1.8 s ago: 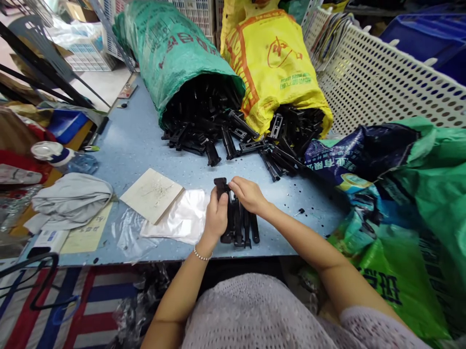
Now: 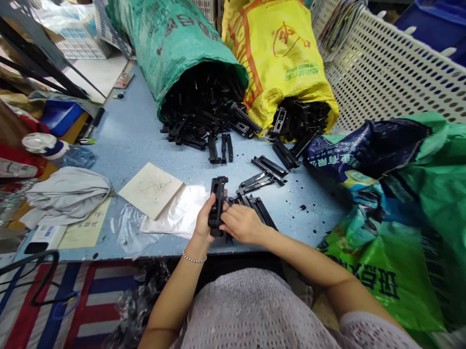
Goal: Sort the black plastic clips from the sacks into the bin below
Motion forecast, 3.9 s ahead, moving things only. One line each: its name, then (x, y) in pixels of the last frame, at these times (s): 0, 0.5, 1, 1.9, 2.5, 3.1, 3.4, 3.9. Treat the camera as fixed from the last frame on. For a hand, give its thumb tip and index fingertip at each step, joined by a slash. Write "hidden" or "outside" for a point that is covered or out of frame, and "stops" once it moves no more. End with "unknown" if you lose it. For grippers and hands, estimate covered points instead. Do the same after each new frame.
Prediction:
black plastic clip: (217, 206) (226, 212) hidden hidden hidden hidden hidden hidden
black plastic clip: (255, 182) (251, 171) (233, 212) (216, 220) (231, 250) (211, 226) (206, 268) (219, 204)
left hand: (214, 195)/(226, 193) (234, 218)/(221, 202) unknown
right hand: (219, 231)/(222, 223) (258, 170)/(254, 165) (243, 187)/(245, 197) (239, 225)/(238, 225) (254, 231)/(237, 225) (232, 245)/(222, 228) (234, 246)/(216, 240) (227, 219)/(223, 213)

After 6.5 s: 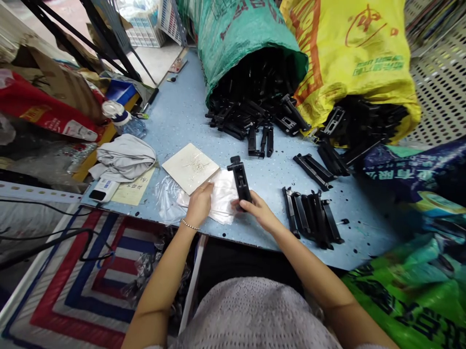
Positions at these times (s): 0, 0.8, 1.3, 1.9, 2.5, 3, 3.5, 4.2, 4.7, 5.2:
black plastic clip: (240, 181) (191, 249) hidden hidden hidden hidden hidden hidden hidden hidden
black plastic clip: (293, 211) (293, 211) (283, 212) (251, 185) (230, 214) (183, 264) hidden hidden hidden hidden
black plastic clip: hidden hidden hidden (312, 219) (312, 219) (312, 219) (308, 218) (258, 170) (236, 178) (232, 210)
small clear plastic bag: (221, 194) (186, 238) hidden hidden hidden hidden hidden hidden hidden hidden
small clear plastic bag: hidden hidden hidden (223, 197) (218, 199) (179, 248) hidden hidden hidden hidden
left hand: (207, 194)/(216, 186) (188, 267)/(202, 248) (199, 254)/(196, 261) (224, 195)/(221, 196) (205, 208)/(207, 188) (192, 275)/(199, 265) (198, 257)/(193, 260) (223, 193)/(222, 193) (212, 196)/(219, 187) (227, 228)/(236, 205)
right hand: (238, 201)/(237, 196) (243, 263)/(225, 241) (294, 219)/(296, 214) (248, 195)/(244, 192) (236, 218)/(229, 214) (258, 238)/(247, 227) (316, 201)/(297, 198) (261, 182)/(249, 187) (240, 191)/(237, 193) (230, 215)/(230, 211)

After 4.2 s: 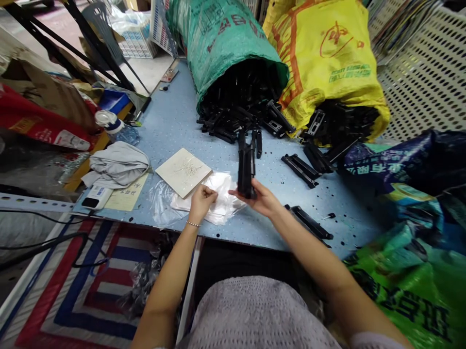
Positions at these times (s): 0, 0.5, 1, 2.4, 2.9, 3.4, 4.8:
black plastic clip: (245, 170) (226, 178) (223, 209) hidden hidden hidden hidden
black plastic clip: (309, 223) (309, 223) (309, 223) (303, 216) (250, 188) (223, 194) hidden
black plastic clip: (301, 170) (301, 170) (301, 170) (301, 170) (301, 170) (301, 170) (293, 175)
small clear plastic bag: hidden hidden hidden hidden (222, 196) (212, 198) hidden
left hand: (216, 194)/(214, 194) (205, 197)/(212, 188) (219, 227)/(227, 204) unknown
right hand: (249, 181)/(240, 187) (231, 190)/(229, 193) (222, 214)/(223, 210) (302, 230)/(306, 220) (248, 201)/(245, 194) (229, 203)/(226, 204) (299, 179)/(297, 176)

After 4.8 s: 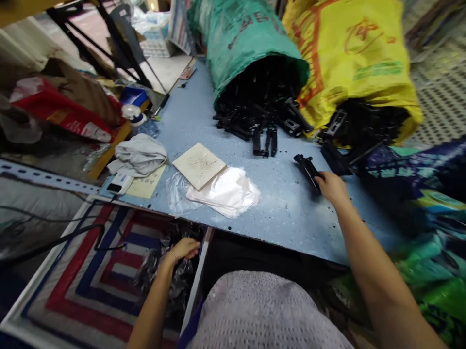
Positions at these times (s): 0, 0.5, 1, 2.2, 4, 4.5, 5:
black plastic clip: (308, 174) (246, 211) (254, 191) (275, 209) hidden hidden hidden
black plastic clip: (335, 160) (335, 160) (335, 160) (258, 182) hidden hidden hidden
black plastic clip: (271, 142) (271, 142) (271, 142) (271, 142) (271, 144) (257, 189) (246, 188)
right hand: (314, 179)/(312, 176) (260, 195)/(258, 197) (269, 200)/(269, 209) (275, 192)/(275, 199) (278, 150)/(274, 158) (274, 161)/(272, 173) (263, 189)/(265, 199)

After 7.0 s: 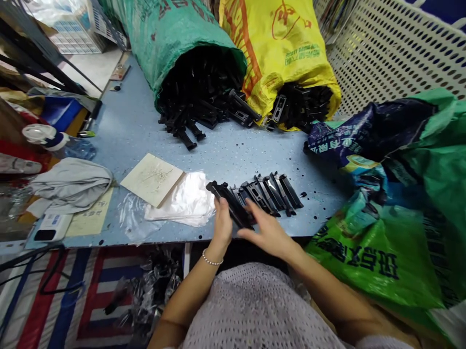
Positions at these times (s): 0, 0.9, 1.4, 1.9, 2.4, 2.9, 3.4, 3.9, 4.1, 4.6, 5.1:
black plastic clip: (232, 206) (199, 186) (196, 212) (151, 283) hidden hidden hidden hidden hidden hidden hidden
black plastic clip: (252, 197) (252, 197) (252, 197) (252, 197) (240, 206) (217, 188) (206, 215) (201, 216) (214, 208) (181, 269) hidden
black plastic clip: (267, 195) (267, 195) (267, 195) (267, 195) (267, 195) (267, 195) (267, 195) (267, 195) (267, 195) (267, 195) (259, 202)
small clear plastic bag: hidden (188, 203) (186, 205) (145, 267) hidden hidden hidden hidden hidden hidden hidden
small clear plastic bag: hidden hidden hidden hidden hidden (192, 204) (186, 204) (191, 209) (199, 204) (167, 258) hidden
right hand: (248, 219)/(247, 197) (200, 195)/(197, 200) (204, 211)/(193, 229) (219, 243)/(214, 226) (246, 215)/(244, 204) (213, 204)/(211, 197) (207, 219)/(204, 223) (201, 226)/(203, 225) (210, 223)/(202, 224) (209, 251)/(202, 241) (267, 200)/(250, 191)

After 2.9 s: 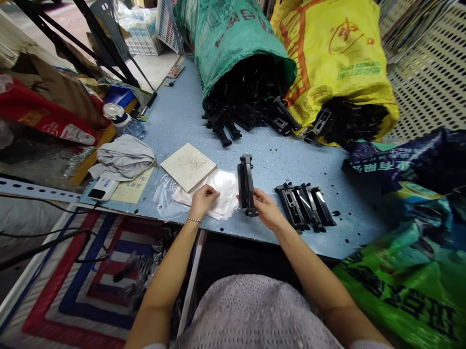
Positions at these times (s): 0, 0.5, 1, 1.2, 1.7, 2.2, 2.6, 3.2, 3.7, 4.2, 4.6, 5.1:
black plastic clip: (247, 185) (231, 209) (227, 208) (241, 204) (203, 252) hidden hidden hidden hidden hidden hidden hidden
black plastic clip: (292, 207) (292, 207) (292, 207) (292, 207) (292, 207) (288, 209) (252, 200) (234, 178) (234, 175) (231, 176) (235, 175) (237, 192)
small clear plastic bag: (221, 195) (218, 193) (224, 198) (232, 195) (196, 237) hidden hidden hidden hidden hidden hidden hidden
left hand: (221, 194)/(216, 195) (204, 195)/(212, 185) (221, 230)/(236, 213) (209, 231)/(216, 214) (201, 258)/(207, 247) (189, 265)/(185, 267) (225, 197)/(226, 197) (212, 191)/(208, 190) (210, 191)/(204, 190) (214, 191)/(209, 191) (215, 191)/(209, 191) (210, 192)/(216, 179)
right hand: (247, 197)/(244, 191) (236, 211)/(232, 215) (230, 216)/(230, 216) (240, 215)/(231, 214) (238, 240)/(231, 230) (298, 208)/(281, 195) (270, 203)/(260, 194) (233, 183)/(230, 186) (233, 181)/(229, 183) (232, 183)/(226, 184) (236, 182)/(231, 182) (242, 197)/(237, 195)

